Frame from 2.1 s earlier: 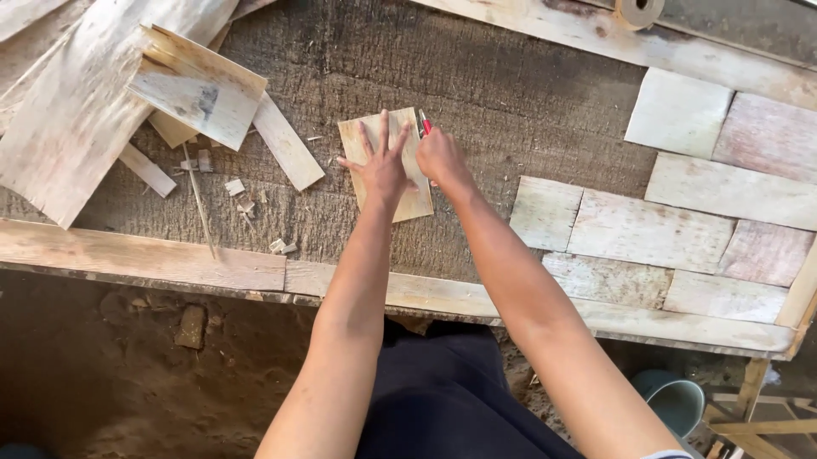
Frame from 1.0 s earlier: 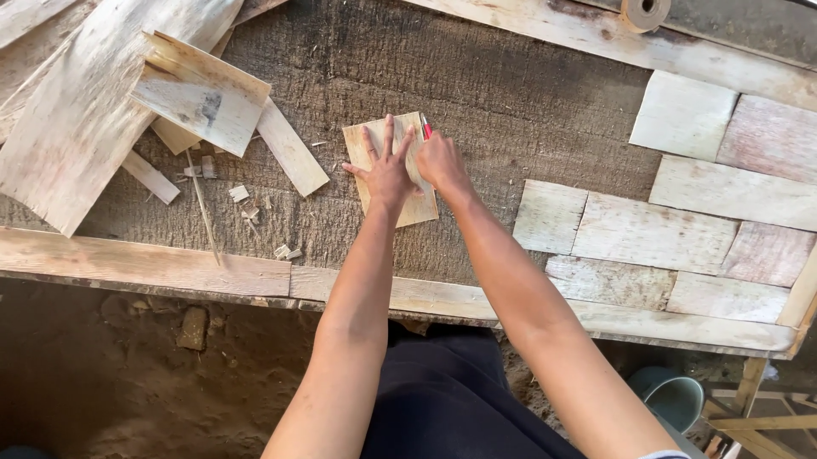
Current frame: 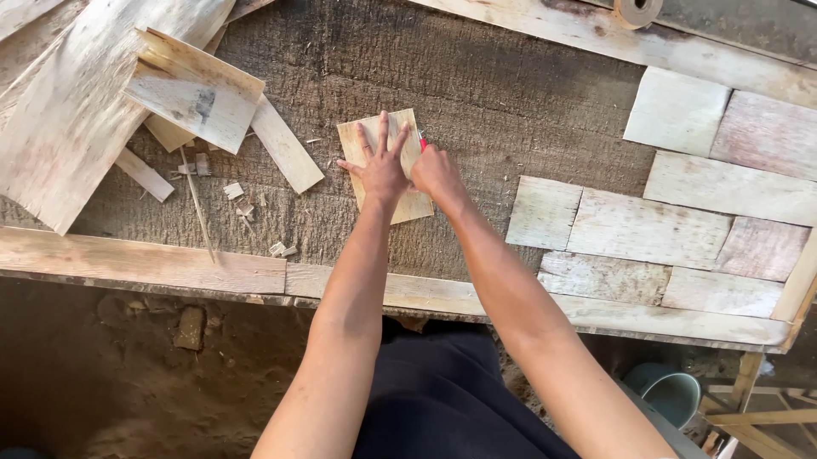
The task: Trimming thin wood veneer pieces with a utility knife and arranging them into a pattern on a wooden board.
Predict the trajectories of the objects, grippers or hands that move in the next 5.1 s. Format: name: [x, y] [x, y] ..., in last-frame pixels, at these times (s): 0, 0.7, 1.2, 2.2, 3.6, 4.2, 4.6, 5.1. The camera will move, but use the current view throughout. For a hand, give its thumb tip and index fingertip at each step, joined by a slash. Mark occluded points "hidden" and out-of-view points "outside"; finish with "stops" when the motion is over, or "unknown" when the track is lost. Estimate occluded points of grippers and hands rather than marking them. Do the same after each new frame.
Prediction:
rectangular pale wood veneer piece: [386, 167] [386, 167] [386, 167] [391, 172] [431, 270] [430, 280] [454, 199] [448, 223]
red utility knife: [424, 145] [427, 160] [432, 184] [461, 286] [530, 257] [531, 266] [504, 251] [472, 258]
left hand: [411, 189]/[407, 128] [409, 186]/[406, 128] [408, 188]/[406, 128] [444, 225]/[422, 170] [393, 230]/[397, 227] [397, 239]/[407, 222] [460, 289]/[449, 203] [429, 221]/[434, 216]
right hand: [419, 171]/[423, 170] [419, 183]/[427, 178] [422, 200]/[430, 202] [450, 294]/[453, 296] [502, 245]/[504, 241] [495, 247]/[502, 244] [469, 240]/[479, 234] [472, 250]/[460, 282]

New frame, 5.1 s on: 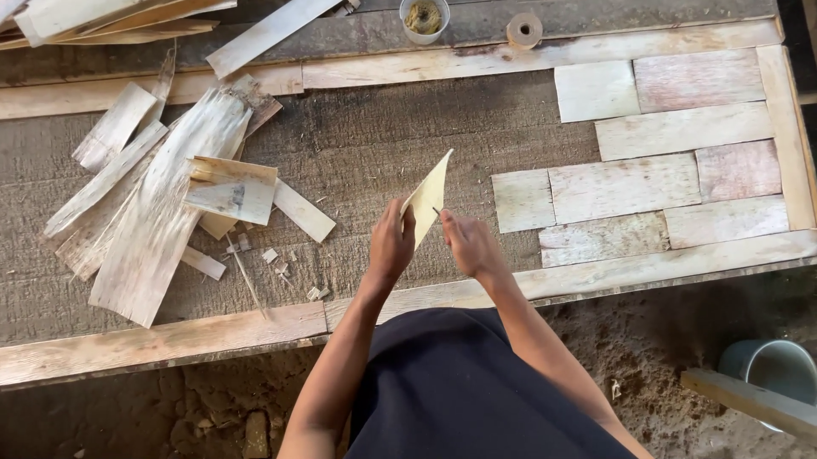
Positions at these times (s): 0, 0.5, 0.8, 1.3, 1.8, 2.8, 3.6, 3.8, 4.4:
rectangular pale wood veneer piece: [425, 207] [427, 189] [425, 186] [423, 189] [421, 194] [429, 199] [419, 204] [421, 204] [409, 219]
red utility knife: [449, 222] [442, 228] [442, 228] [446, 224] [445, 222] [457, 209] [449, 214] [452, 206] [470, 203]
left hand: [412, 211]/[415, 209] [409, 215]/[412, 212] [409, 216]/[411, 208] [410, 217]/[413, 215] [411, 219]/[413, 222] [415, 227]/[419, 230] [402, 230]/[407, 230] [405, 234]/[411, 234] [378, 212]/[382, 216]
right hand: [445, 214]/[449, 247] [423, 222]/[447, 247] [423, 223]/[447, 249] [428, 215]/[450, 247] [425, 214]/[449, 244] [439, 203]/[463, 233] [433, 208]/[455, 236] [435, 203]/[456, 231] [463, 184]/[460, 218]

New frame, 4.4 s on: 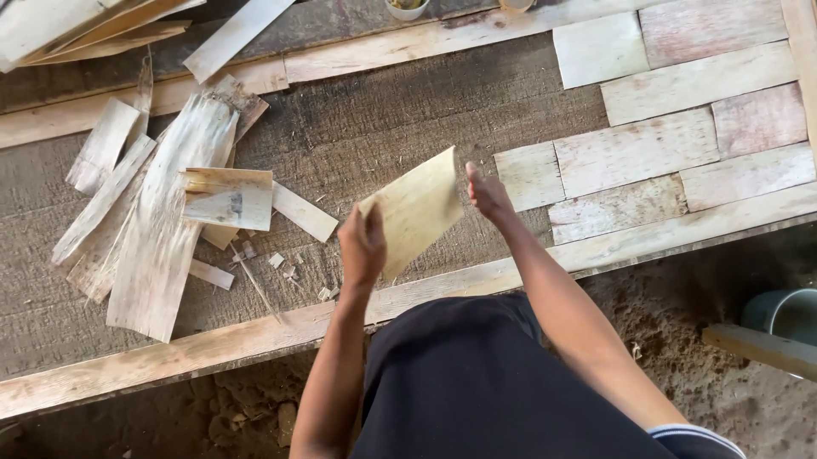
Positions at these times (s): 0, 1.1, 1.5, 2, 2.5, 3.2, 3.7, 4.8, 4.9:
rectangular pale wood veneer piece: [412, 213] [412, 239] [420, 269] [417, 264] [417, 265] [422, 266] [412, 268] [425, 211] [428, 206]
red utility knife: [475, 186] [470, 193] [458, 199] [446, 224] [442, 226] [484, 198] [481, 200] [448, 213] [446, 219]
left hand: [379, 210]/[384, 213] [415, 211]/[407, 200] [420, 230]/[423, 234] [421, 236]/[420, 255] [419, 237]/[419, 253] [430, 242]/[424, 256] [408, 223]/[410, 221] [414, 219]/[413, 210] [412, 220]/[414, 213]
right hand: [466, 167]/[466, 202] [444, 197]/[449, 205] [441, 202]/[456, 221] [429, 223]/[456, 241] [425, 225]/[452, 244] [464, 196]/[484, 221] [457, 205]/[460, 214] [447, 209]/[455, 245] [443, 217]/[447, 244]

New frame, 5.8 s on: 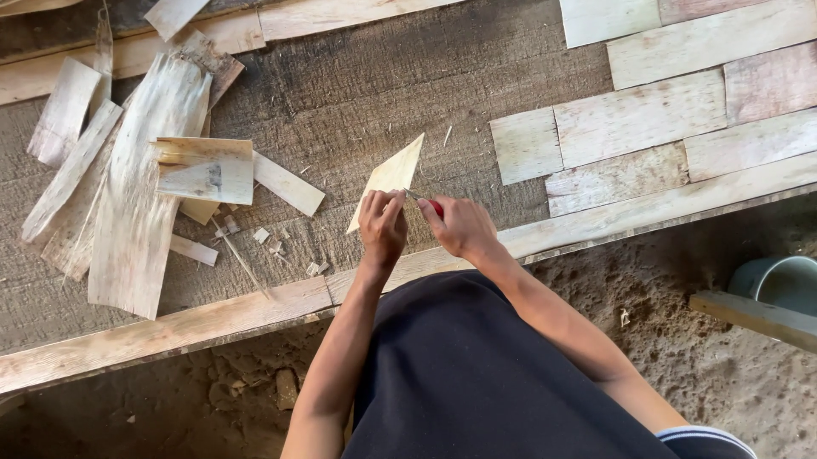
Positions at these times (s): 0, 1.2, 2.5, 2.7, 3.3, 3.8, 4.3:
rectangular pale wood veneer piece: [388, 182] [391, 179] [390, 171] [389, 170] [387, 171] [364, 171] [358, 183]
red utility knife: [434, 207] [443, 181] [441, 159] [442, 157] [442, 151] [436, 146] [429, 131]
long thin veneer sliver: hidden hidden [428, 153] [430, 155] [435, 153] [481, 97] [481, 97]
left hand: [398, 197]/[407, 198] [409, 192]/[420, 189] [414, 187]/[423, 182] [414, 188]/[423, 183] [415, 189]/[422, 187] [373, 193]/[381, 192] [294, 182]/[286, 178]
right hand: [419, 201]/[440, 224] [425, 176]/[446, 198] [424, 150]/[444, 176] [425, 150]/[446, 174] [427, 142]/[445, 168] [426, 133]/[434, 164] [414, 116]/[406, 125]

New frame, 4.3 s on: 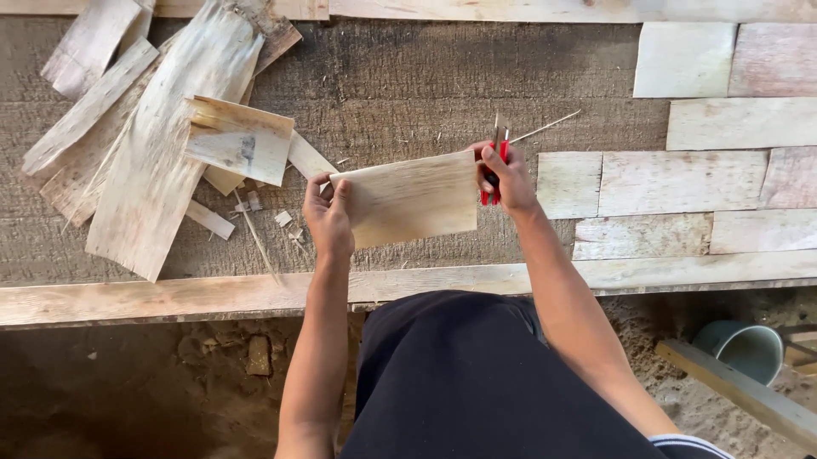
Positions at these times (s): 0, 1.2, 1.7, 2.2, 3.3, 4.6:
rectangular pale wood veneer piece: [408, 199] [425, 186] [430, 184] [429, 181] [421, 172] [414, 223]
red utility knife: [494, 163] [462, 225] [467, 217] [469, 194] [454, 147] [484, 190]
curved thin veneer sliver: hidden hidden hidden hidden [461, 134] [470, 46]
left hand: [342, 183]/[334, 177] [429, 215]/[434, 220] [443, 211]/[445, 219] [443, 206]/[447, 209] [432, 200]/[435, 206] [356, 183]/[347, 171]
right hand: [484, 145]/[470, 150] [445, 221]/[465, 239] [451, 212]/[471, 232] [454, 188]/[471, 213] [440, 144]/[456, 169] [461, 197]/[457, 190]

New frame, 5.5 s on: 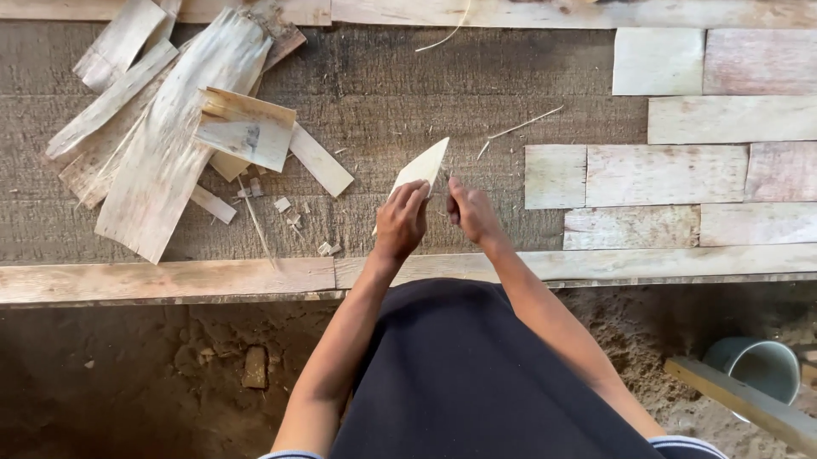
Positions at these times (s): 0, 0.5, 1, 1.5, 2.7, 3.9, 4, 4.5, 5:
rectangular pale wood veneer piece: [416, 181] [421, 177] [421, 172] [424, 171] [424, 171] [422, 168] stops
red utility knife: [453, 194] [457, 208] [462, 200] [466, 200] [466, 177] stops
left hand: [428, 196]/[430, 189] [436, 194]/[437, 191] [436, 191]/[441, 187] [441, 190]/[445, 187] [444, 190]/[446, 189] [440, 186]/[442, 184] stops
right hand: [450, 179]/[445, 213] [446, 199]/[462, 226] [444, 191]/[464, 218] [451, 190]/[467, 219] [454, 171]/[470, 200] [452, 162]/[467, 190] stops

